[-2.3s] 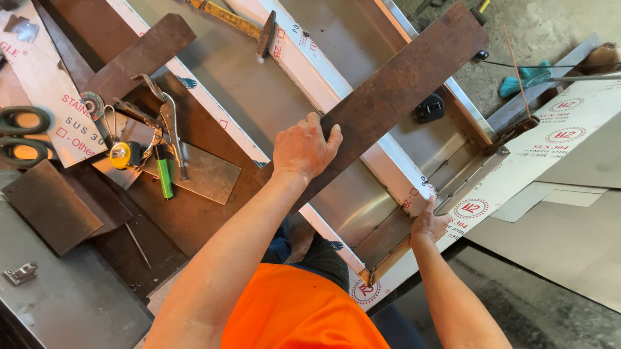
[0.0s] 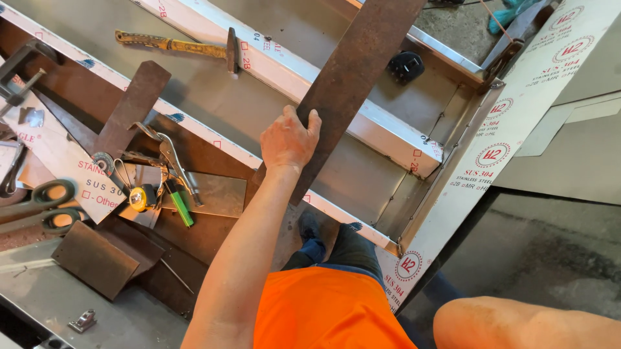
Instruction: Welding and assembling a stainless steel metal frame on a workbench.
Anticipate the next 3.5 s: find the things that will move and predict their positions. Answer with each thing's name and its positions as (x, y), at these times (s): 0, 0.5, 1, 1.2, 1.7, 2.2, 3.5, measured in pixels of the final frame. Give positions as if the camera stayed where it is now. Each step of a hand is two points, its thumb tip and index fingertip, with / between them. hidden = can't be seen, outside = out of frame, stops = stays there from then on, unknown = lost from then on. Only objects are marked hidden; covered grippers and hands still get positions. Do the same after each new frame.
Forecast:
right hand: outside (576, 156)/(515, 154) (443, 154)/(449, 167) (444, 155)/(452, 169) (442, 153)/(452, 169) (440, 154)/(449, 169) (440, 156)/(447, 171)

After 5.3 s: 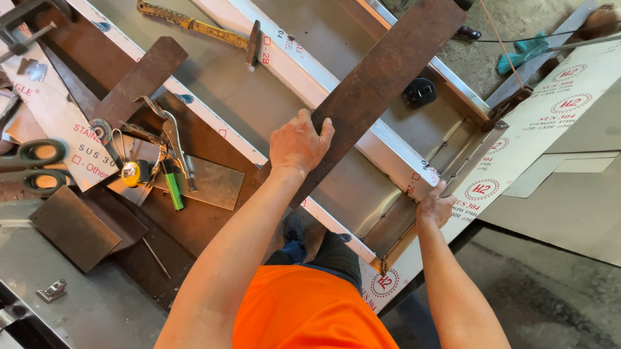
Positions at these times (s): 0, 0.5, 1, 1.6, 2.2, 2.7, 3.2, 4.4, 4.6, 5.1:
left hand: (327, 120)/(306, 126) (327, 121)/(306, 127) (327, 120)/(306, 127) (328, 120)/(306, 127) (328, 122)/(305, 128) (336, 62)/(315, 12) (324, 16)/outside (265, 133)/(254, 143) (265, 135)/(253, 144) (266, 138)/(256, 148)
right hand: (442, 182)/(447, 196) (442, 181)/(447, 196) (442, 182)/(446, 196) (443, 182)/(447, 196) (442, 181)/(446, 197) (439, 181)/(444, 197) (433, 182)/(438, 199) (428, 199)/(431, 219) (426, 200)/(431, 220) (430, 204)/(435, 224)

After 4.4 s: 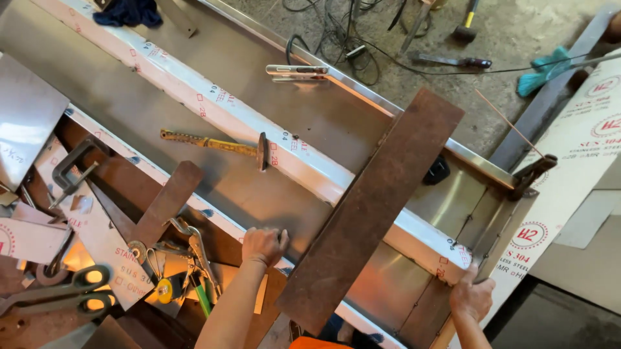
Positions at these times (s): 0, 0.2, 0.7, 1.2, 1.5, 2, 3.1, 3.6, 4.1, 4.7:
right hand: (473, 265)/(481, 283) (471, 266)/(482, 283) (477, 272)/(488, 290) (478, 270)/(489, 289) (479, 272)/(491, 290) (479, 274)/(491, 290) (479, 270)/(491, 286) stops

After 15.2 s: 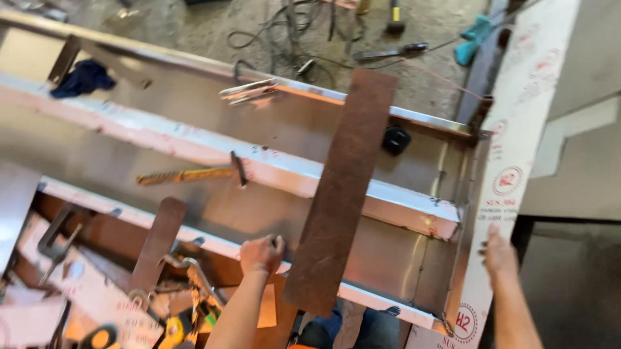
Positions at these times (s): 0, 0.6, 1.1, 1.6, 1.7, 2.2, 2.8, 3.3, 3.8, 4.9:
left hand: (279, 237)/(275, 245) (276, 237)/(276, 249) (274, 241)/(274, 250) (275, 242)/(275, 253) (281, 243)/(280, 253) (282, 244)/(279, 255) stops

